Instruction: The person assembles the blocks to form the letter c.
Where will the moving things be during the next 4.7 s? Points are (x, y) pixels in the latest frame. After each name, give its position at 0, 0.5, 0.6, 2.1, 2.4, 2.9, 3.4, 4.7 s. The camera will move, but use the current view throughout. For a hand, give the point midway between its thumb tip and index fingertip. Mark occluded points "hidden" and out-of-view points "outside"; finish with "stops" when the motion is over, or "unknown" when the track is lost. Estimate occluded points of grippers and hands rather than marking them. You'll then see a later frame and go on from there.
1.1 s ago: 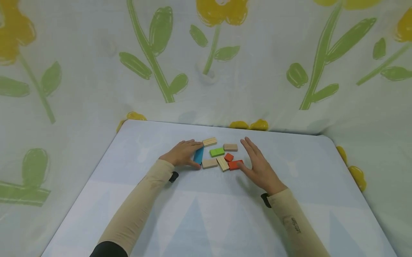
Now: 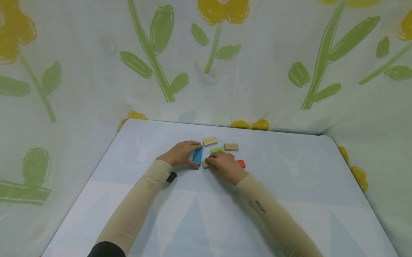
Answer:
long blue block: (198, 156) (189, 161) (187, 164) (181, 170) stops
pinkish plain wooden block: (207, 163) (207, 163) (207, 163) (205, 164) (205, 164) (196, 157) (190, 153) (187, 154)
left hand: (199, 156) (191, 162) (189, 164) (180, 170) stops
right hand: (206, 165) (206, 165) (206, 165) (207, 164) (206, 162) (197, 156) (189, 152) (187, 154)

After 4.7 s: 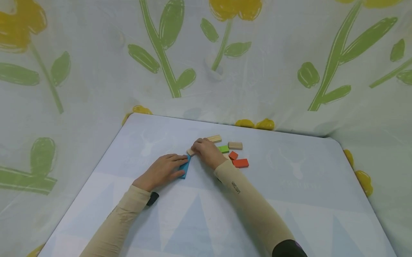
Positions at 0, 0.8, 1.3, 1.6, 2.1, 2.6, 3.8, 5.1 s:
red rectangular block: (241, 163) (241, 163) (241, 163) (241, 163) (241, 163) (242, 166) (242, 164) (229, 164)
right hand: (191, 150) (191, 150) (195, 151) (207, 150) (231, 154) (240, 164) (241, 165) (227, 165)

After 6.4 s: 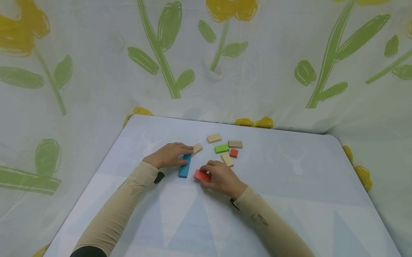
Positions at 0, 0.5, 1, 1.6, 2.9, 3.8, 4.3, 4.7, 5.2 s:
red rectangular block: (202, 176) (195, 180) (194, 182) (191, 185) stops
right hand: (198, 178) (191, 182) (191, 182) (194, 190) (190, 190) (198, 179) (214, 162) (222, 157) (223, 160)

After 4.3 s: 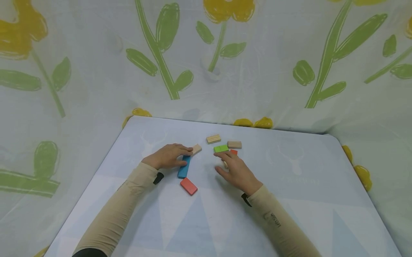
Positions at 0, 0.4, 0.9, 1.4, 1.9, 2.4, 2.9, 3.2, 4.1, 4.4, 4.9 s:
pale plain wooden block: (225, 163) (225, 163) (224, 160) (224, 160) (222, 164) (222, 165) (222, 163) (224, 160) (222, 165) (217, 173) (210, 185)
right hand: (213, 162) (221, 158) (222, 160) (222, 161) (223, 166) (222, 167) (221, 163) (222, 162) (220, 168) (215, 176) (208, 189)

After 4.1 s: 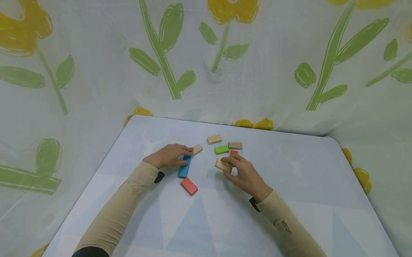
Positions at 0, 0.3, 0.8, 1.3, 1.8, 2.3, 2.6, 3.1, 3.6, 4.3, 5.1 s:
pale plain wooden block: (223, 166) (218, 174) (211, 186) (210, 188) (207, 192) stops
right hand: (221, 168) (216, 177) (209, 189) (209, 192) (206, 195) (204, 196) (202, 196) (202, 196) (202, 196) (204, 191) (217, 174)

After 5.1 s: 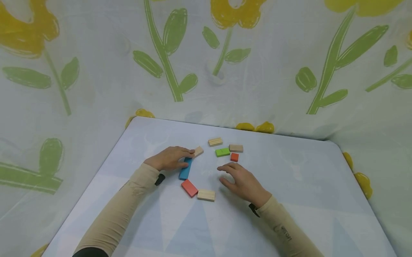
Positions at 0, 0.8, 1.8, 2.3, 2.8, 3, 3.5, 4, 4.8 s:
green block: (222, 152) (222, 152) (222, 152) (222, 152) (220, 153) (220, 153) (220, 153) (214, 150) (209, 151)
right hand: (218, 176) (225, 167) (226, 149) (220, 151) (218, 153) (218, 153) (219, 152) (213, 151) (209, 153)

